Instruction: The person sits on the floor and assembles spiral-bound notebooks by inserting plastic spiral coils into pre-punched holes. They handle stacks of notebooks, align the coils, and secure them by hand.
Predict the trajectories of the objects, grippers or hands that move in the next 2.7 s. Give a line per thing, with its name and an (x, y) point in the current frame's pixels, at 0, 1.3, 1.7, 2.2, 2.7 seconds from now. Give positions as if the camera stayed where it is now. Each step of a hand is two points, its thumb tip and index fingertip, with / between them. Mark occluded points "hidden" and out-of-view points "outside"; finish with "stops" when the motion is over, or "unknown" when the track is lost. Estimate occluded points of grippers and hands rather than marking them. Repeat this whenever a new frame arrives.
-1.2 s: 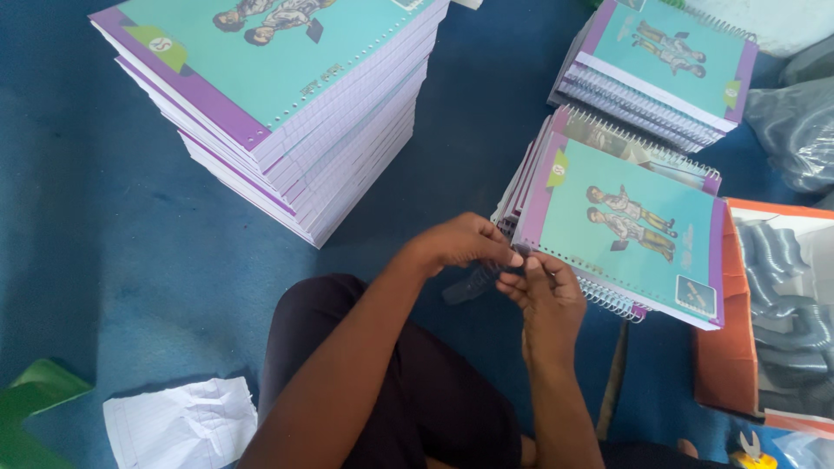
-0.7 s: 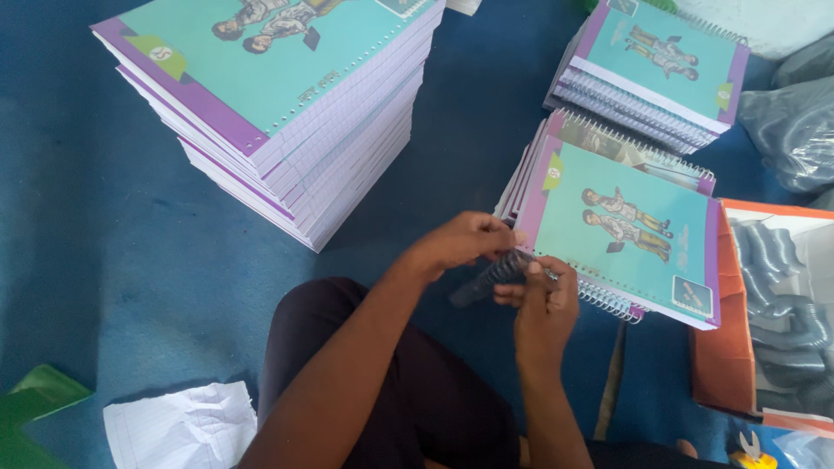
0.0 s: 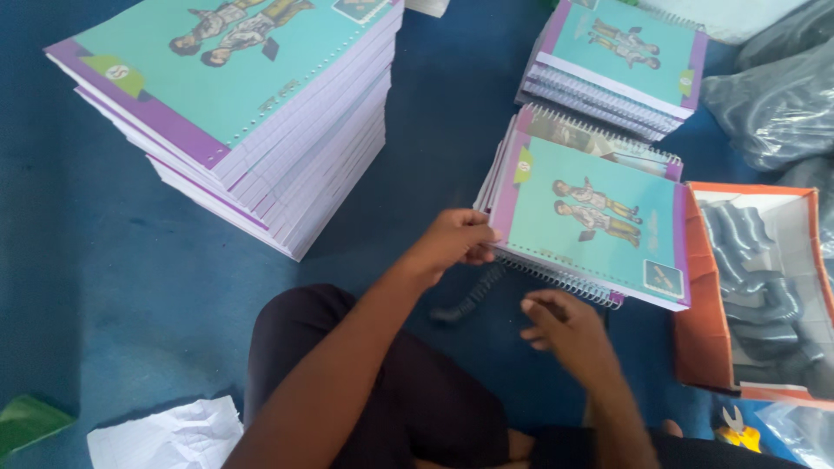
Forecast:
teal and purple unbound punched notebook: (593, 219) (590, 237) (635, 196) (659, 177) (655, 178)
left hand: (496, 232)/(497, 229) (510, 205)/(499, 218) (546, 168)/(538, 167) (543, 170)/(538, 139) (571, 157)/(556, 124)
right hand: (529, 303)/(527, 300) (666, 265)/(652, 276) (694, 248)/(685, 236) (708, 232)/(715, 210) (711, 223)/(726, 199)

